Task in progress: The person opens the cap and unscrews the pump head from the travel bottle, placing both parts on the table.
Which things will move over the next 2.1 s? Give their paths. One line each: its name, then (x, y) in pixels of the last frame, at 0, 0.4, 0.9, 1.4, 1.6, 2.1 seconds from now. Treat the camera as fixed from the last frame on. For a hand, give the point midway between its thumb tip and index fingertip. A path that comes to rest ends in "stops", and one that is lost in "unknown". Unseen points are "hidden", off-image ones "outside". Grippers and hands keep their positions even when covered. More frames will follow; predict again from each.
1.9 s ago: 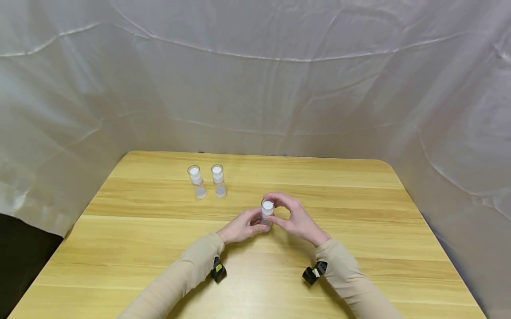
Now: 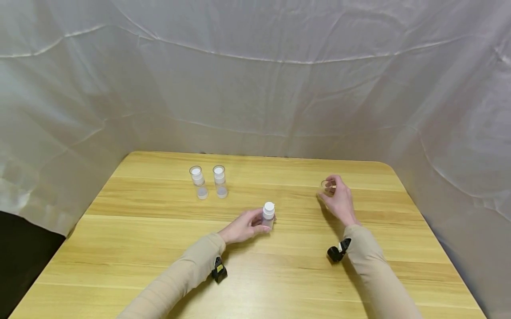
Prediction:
right hand: (325, 187) (328, 187) (330, 187) (320, 182) (303, 184) (272, 206)

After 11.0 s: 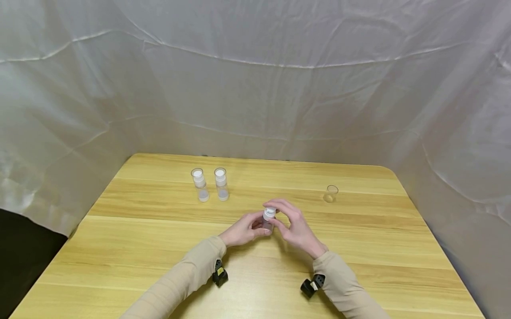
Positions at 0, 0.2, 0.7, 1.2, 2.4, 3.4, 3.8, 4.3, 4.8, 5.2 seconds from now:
white pump head: (270, 214) (270, 214) (270, 213) (270, 209) (281, 202) (294, 198) (298, 200) (301, 198) stops
right hand: (268, 214) (266, 215) (267, 213) (269, 210) (280, 201) (294, 197) (297, 197) (301, 197) stops

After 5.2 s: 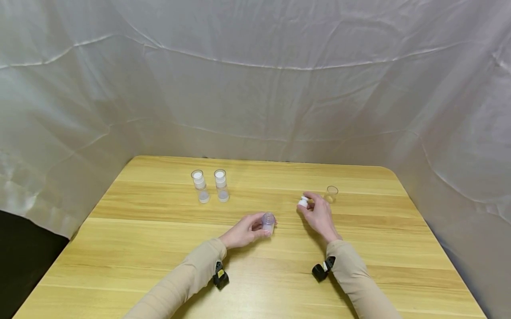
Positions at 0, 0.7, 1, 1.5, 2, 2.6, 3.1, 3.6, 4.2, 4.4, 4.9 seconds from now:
clear travel bottle: (268, 223) (269, 224) (269, 224) (269, 224) (269, 224) (268, 224) (269, 224) (269, 223) (267, 207) (267, 199) (268, 188)
left hand: (274, 226) (274, 226) (275, 226) (274, 225) (274, 225) (274, 225) (274, 225) (274, 225) (273, 207) (272, 198) (272, 186)
right hand: (303, 201) (304, 200) (305, 201) (304, 204) (301, 194) (304, 193) (305, 192) (302, 203) (296, 219) stops

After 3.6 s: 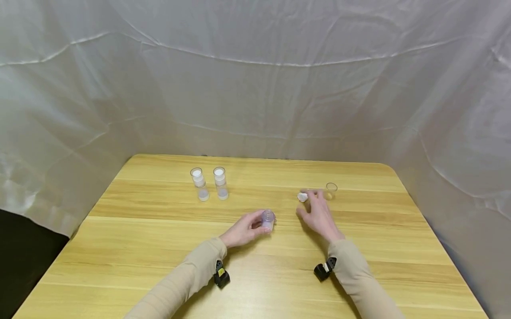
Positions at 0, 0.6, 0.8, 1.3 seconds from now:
clear travel bottle: (268, 221) (267, 204) (267, 196) (267, 185)
left hand: (274, 222) (272, 204) (272, 196) (271, 184)
right hand: (301, 200) (295, 216) stops

